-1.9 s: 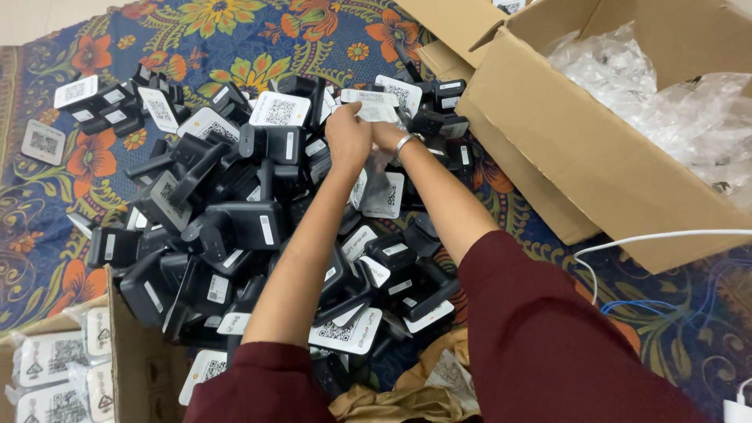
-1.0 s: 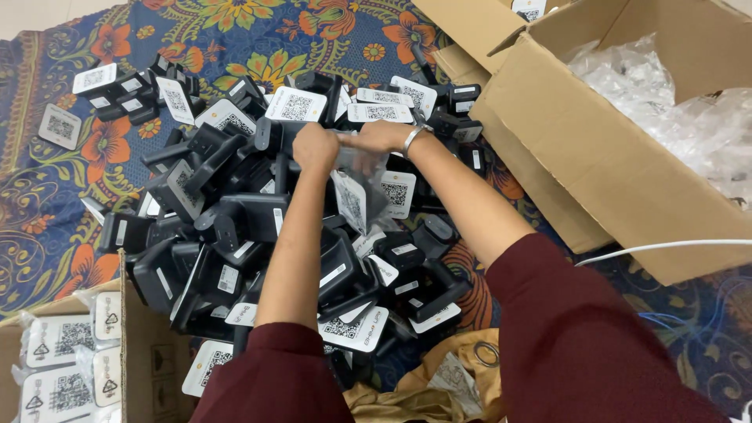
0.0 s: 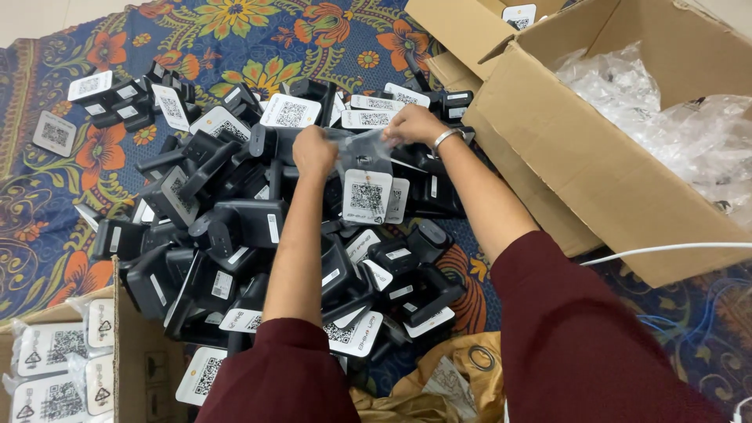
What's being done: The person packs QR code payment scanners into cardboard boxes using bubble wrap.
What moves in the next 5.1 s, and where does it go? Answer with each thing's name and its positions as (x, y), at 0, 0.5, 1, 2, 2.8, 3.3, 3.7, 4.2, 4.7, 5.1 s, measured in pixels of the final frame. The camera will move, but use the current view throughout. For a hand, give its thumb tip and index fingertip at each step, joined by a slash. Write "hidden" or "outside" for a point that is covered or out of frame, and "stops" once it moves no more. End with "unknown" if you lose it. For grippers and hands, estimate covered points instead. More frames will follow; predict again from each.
black QR payment scanner with white face: (367, 194) (391, 186) (406, 193) (364, 161) (347, 137) (323, 106) (344, 113) (192, 254) outside outside
clear plastic bag: (364, 174) (391, 174) (410, 180) (366, 161) (350, 139) (327, 106) (345, 115) (187, 251) outside outside
left hand: (328, 147)/(326, 141) (369, 178)/(365, 152) (394, 169)/(385, 153) (335, 127)/(324, 142) (306, 121)/(317, 139) (282, 124)/(304, 131) (340, 138)/(342, 137) (266, 253)/(265, 236) outside outside
right hand: (385, 134)/(385, 138) (380, 116)/(375, 127) (387, 112)/(382, 117) (356, 135)/(362, 147) (362, 99)/(349, 114) (335, 88)/(338, 91) (372, 71)/(350, 81) (229, 185)/(231, 206) outside outside

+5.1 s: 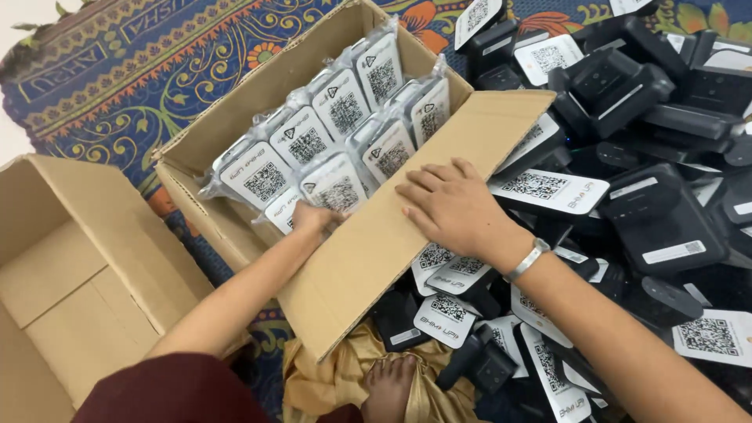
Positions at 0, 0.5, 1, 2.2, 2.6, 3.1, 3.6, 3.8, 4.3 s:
black QR payment scanner with white face: (335, 190) (352, 184) (396, 215) hidden hidden hidden hidden hidden hidden
clear plastic bag: (333, 186) (350, 179) (397, 212) hidden hidden hidden hidden hidden hidden
left hand: (347, 215)/(333, 214) (363, 206)/(361, 213) (727, 218)/outside outside outside outside outside outside outside
right hand: (409, 210)/(405, 188) (415, 206)/(407, 188) (710, 260)/(731, 212) outside outside outside outside outside outside

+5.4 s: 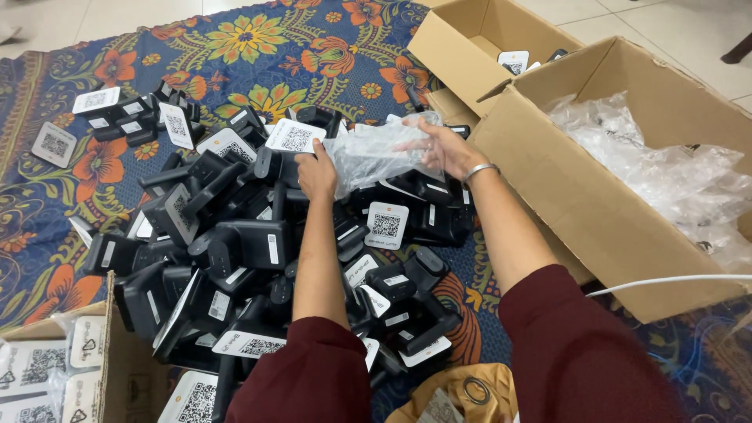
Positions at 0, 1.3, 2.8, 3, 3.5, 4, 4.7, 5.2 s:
black QR payment scanner with white face: hidden hidden (402, 193) (397, 161) (352, 140) (358, 138) (465, 105) (413, 105)
clear plastic bag: (376, 153) (396, 159) (362, 178) (361, 188) (381, 200) (378, 206) (364, 130) (399, 168)
left hand: (316, 139)/(308, 161) (399, 150)/(402, 136) (367, 141)/(347, 151) (393, 134)/(393, 153) (345, 138)/(348, 146) (348, 128)/(354, 147) (343, 120)/(351, 98) (371, 110)/(373, 99)
right hand: (421, 118)/(401, 122) (434, 108)/(410, 138) (400, 177)/(400, 169) (406, 133)/(403, 154) (365, 166)/(360, 124) (363, 151)/(368, 135) (520, 100)/(489, 107) (460, 94)/(430, 106)

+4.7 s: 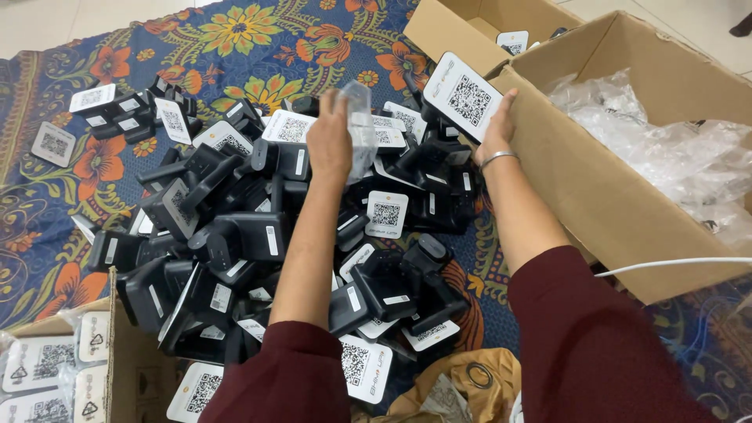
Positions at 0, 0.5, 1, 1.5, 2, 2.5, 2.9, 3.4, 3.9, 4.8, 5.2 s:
black QR payment scanner with white face: (462, 98) (408, 100) (391, 153) (388, 151) (369, 175) (353, 190) (357, 193) (356, 206) (371, 217) (367, 213) (365, 215)
clear plastic bag: (357, 129) (395, 166) (375, 196) (383, 187) (374, 183) (354, 188) (357, 188) (356, 193) (373, 207) (367, 208) (366, 210)
left hand: (336, 119)/(342, 97) (364, 107)/(367, 95) (367, 134)/(371, 121) (381, 135)/(387, 118) (331, 132)/(325, 119) (309, 141)/(295, 131) (345, 148)/(341, 132) (351, 170)/(355, 149) (369, 217)/(359, 159) (354, 198)/(360, 152) (359, 201)/(359, 170)
right hand: (519, 91)/(487, 99) (456, 88)/(426, 100) (406, 129)/(407, 143) (381, 152)/(385, 155) (356, 136)/(382, 155) (342, 175)/(366, 166) (359, 169)/(359, 161) (366, 153)/(363, 158) (372, 169)/(371, 176) (371, 162)/(375, 161) (369, 177)/(370, 184)

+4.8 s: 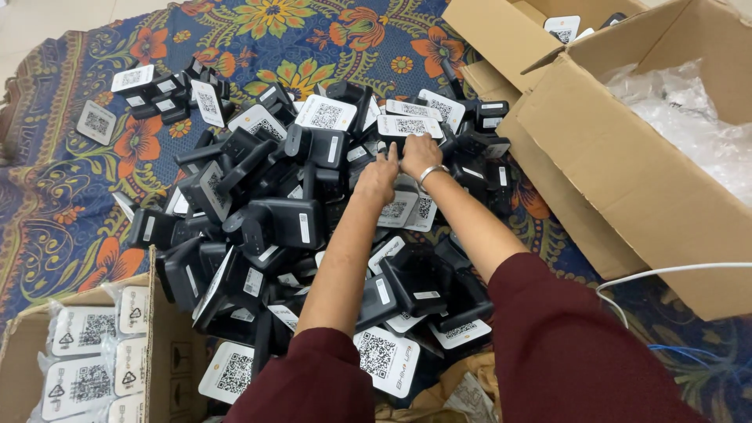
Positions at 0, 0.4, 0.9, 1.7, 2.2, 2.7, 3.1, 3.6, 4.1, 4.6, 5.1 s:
black QR payment scanner with white face: (396, 207) (394, 208) (392, 206) (396, 127) (310, 143) outside outside outside outside hidden hidden
clear plastic bag: (397, 201) (395, 203) (394, 201) (390, 119) (300, 139) outside outside outside outside hidden hidden
left hand: (382, 189)/(391, 142) (386, 193)/(388, 161) (381, 194)/(383, 191) (382, 155)/(380, 134) (349, 170)/(297, 152) (99, 370)/(101, 343) outside outside (153, 381)/(158, 370) (503, 136)/(507, 119) (594, 161)/(603, 144)
right hand: (401, 153)/(406, 152) (398, 169)/(399, 176) (407, 175)/(405, 169) (421, 96)/(398, 104) (338, 95)/(332, 102) (44, 371)/(42, 313) outside outside (214, 338)/(171, 356) (534, 110)/(530, 107) (640, 139)/(642, 143)

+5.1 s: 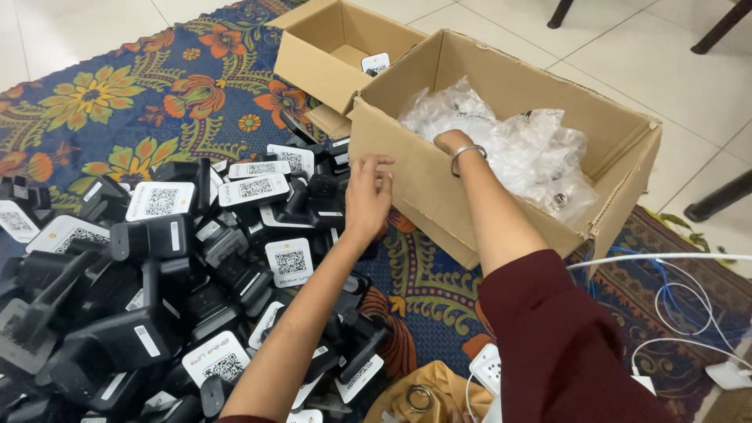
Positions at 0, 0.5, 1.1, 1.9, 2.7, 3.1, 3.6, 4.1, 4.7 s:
clear plastic bag: (437, 121) (252, 137) (242, 195) (225, 193) (220, 203) (232, 202) (255, 214) (284, 232) (226, 234)
black QR payment scanner with white face: (343, 291) (343, 291) (343, 291) (343, 291) (343, 291) (343, 291) (343, 291) (337, 275) (250, 233)
left hand: (389, 177)/(389, 161) (245, 173)/(247, 179) (190, 216)/(193, 213) (209, 205)/(212, 203) (131, 214)/(134, 221) (177, 191)/(126, 195) (229, 181)/(229, 180) (278, 214)/(278, 209) (184, 208)/(202, 218)
right hand: (444, 141)/(449, 142) (281, 129)/(270, 108) (262, 179)/(264, 170) (228, 161)/(220, 171) (246, 184)/(235, 175) (253, 131)/(242, 140) (288, 129)/(275, 152) (352, 280)/(351, 259) (274, 213)/(270, 190)

